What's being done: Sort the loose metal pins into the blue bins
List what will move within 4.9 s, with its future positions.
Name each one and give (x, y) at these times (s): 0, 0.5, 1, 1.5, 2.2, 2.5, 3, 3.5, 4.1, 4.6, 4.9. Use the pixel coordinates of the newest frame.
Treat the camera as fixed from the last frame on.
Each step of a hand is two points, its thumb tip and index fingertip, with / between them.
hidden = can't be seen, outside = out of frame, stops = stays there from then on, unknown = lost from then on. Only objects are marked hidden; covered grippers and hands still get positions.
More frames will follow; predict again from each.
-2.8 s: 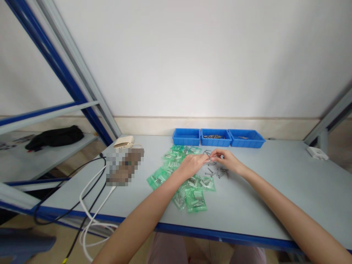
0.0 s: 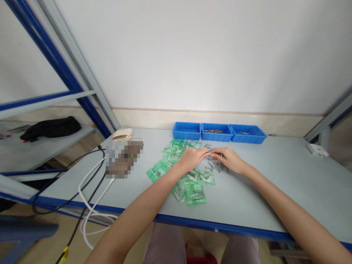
metal pin: hidden hidden hidden hidden hidden (225, 151) (225, 150) (211, 150) stops
left hand: (209, 154)/(206, 154) (208, 154)/(207, 153) (207, 151)/(206, 152) (207, 151)/(206, 154) (207, 149)/(201, 160) (207, 150)/(202, 161) (206, 149)/(201, 159) (207, 155)/(207, 150) (205, 149)/(203, 153) (206, 150)/(204, 156) (207, 151)/(206, 152)
right hand: (211, 155)/(209, 157) (210, 155)/(210, 159) (210, 154)/(209, 156) (210, 153)/(209, 158) (212, 151)/(211, 154) (235, 126)/(236, 130) (224, 151)/(224, 151) (211, 152)/(210, 151) (208, 152)/(206, 152) (209, 154)/(207, 154) (209, 152)/(208, 156)

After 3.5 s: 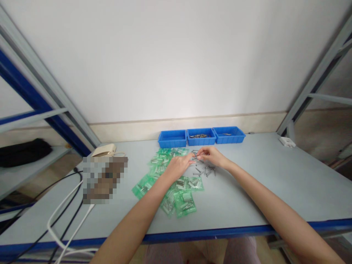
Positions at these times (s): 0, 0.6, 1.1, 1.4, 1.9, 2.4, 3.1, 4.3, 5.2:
left hand: (194, 162)/(194, 157) (192, 156)/(191, 160) (193, 157)/(191, 163) (194, 157)/(193, 158) (194, 159)/(194, 158) (193, 158)/(194, 159) (193, 157)/(191, 161) (191, 155)/(189, 165) (186, 152)/(185, 162)

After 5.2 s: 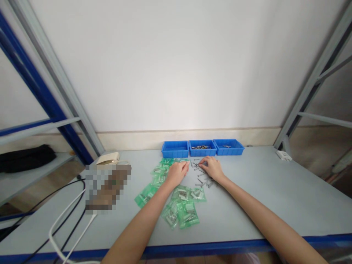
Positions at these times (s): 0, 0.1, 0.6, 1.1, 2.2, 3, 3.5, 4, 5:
metal pin: (197, 165) (198, 165) (200, 164) (198, 165) (199, 164) (199, 165) (199, 165) (200, 165) (212, 150)
left hand: (189, 162)/(188, 172) (189, 163)/(188, 173) (195, 166)/(196, 158) (198, 168)/(196, 166) (197, 164)/(197, 166) (198, 165)/(197, 172) (199, 166)/(199, 168) (199, 166)/(198, 167) (195, 161)/(192, 173)
right hand: (200, 165)/(200, 165) (201, 165)/(201, 165) (201, 164)/(200, 164) (200, 164)/(199, 166) (200, 165)/(198, 165) (199, 169)/(197, 170) (201, 167)/(198, 169) (201, 166)/(201, 172) (212, 149)/(212, 153)

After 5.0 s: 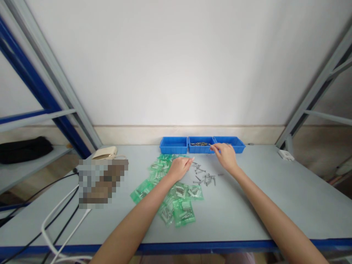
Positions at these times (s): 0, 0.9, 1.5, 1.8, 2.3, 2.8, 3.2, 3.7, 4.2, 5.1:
metal pin: hidden (211, 160) (200, 164) (198, 163) (198, 163) (198, 163) (198, 163) (196, 164) (198, 164) (200, 164)
left hand: (193, 158)/(189, 170) (195, 161)/(191, 169) (199, 167)/(196, 166) (196, 163)/(194, 166) (197, 163)/(194, 167) (196, 163)/(195, 167) (197, 163)/(196, 165) (196, 162)/(193, 167) (197, 163)/(194, 169) (199, 165)/(198, 165)
right hand: (212, 146)/(211, 150) (212, 158)/(212, 160) (199, 163)/(199, 164) (199, 167)/(198, 167) (199, 166)/(199, 165) (199, 166)/(198, 165) (200, 164)/(198, 167) (197, 168)/(198, 168) (198, 167)/(200, 167) (200, 166)/(199, 168)

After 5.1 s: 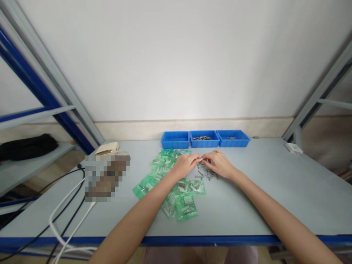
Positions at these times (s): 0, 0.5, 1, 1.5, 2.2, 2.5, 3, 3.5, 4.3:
metal pin: (202, 158) (201, 159) (209, 150) hidden hidden hidden hidden hidden hidden
right hand: (202, 161)/(201, 163) (202, 161)/(203, 164) (209, 150)/(209, 151) (223, 143)/(221, 141) (201, 160)/(202, 161) (200, 162)/(200, 161) (202, 159)/(201, 160) stops

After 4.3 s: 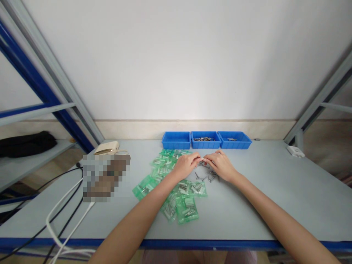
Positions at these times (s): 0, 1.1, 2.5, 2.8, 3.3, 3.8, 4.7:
left hand: (202, 159)/(200, 163) (203, 159)/(199, 166) (203, 160)/(201, 163) (202, 159)/(197, 168) (199, 156)/(194, 166) (199, 157)/(195, 166) (202, 161)/(199, 163)
right hand: (204, 160)/(204, 164) (202, 164)/(201, 162) (204, 159)/(202, 163) (202, 163)/(201, 162) (232, 134)/(233, 135) (205, 167)/(207, 166) (204, 161)/(204, 161)

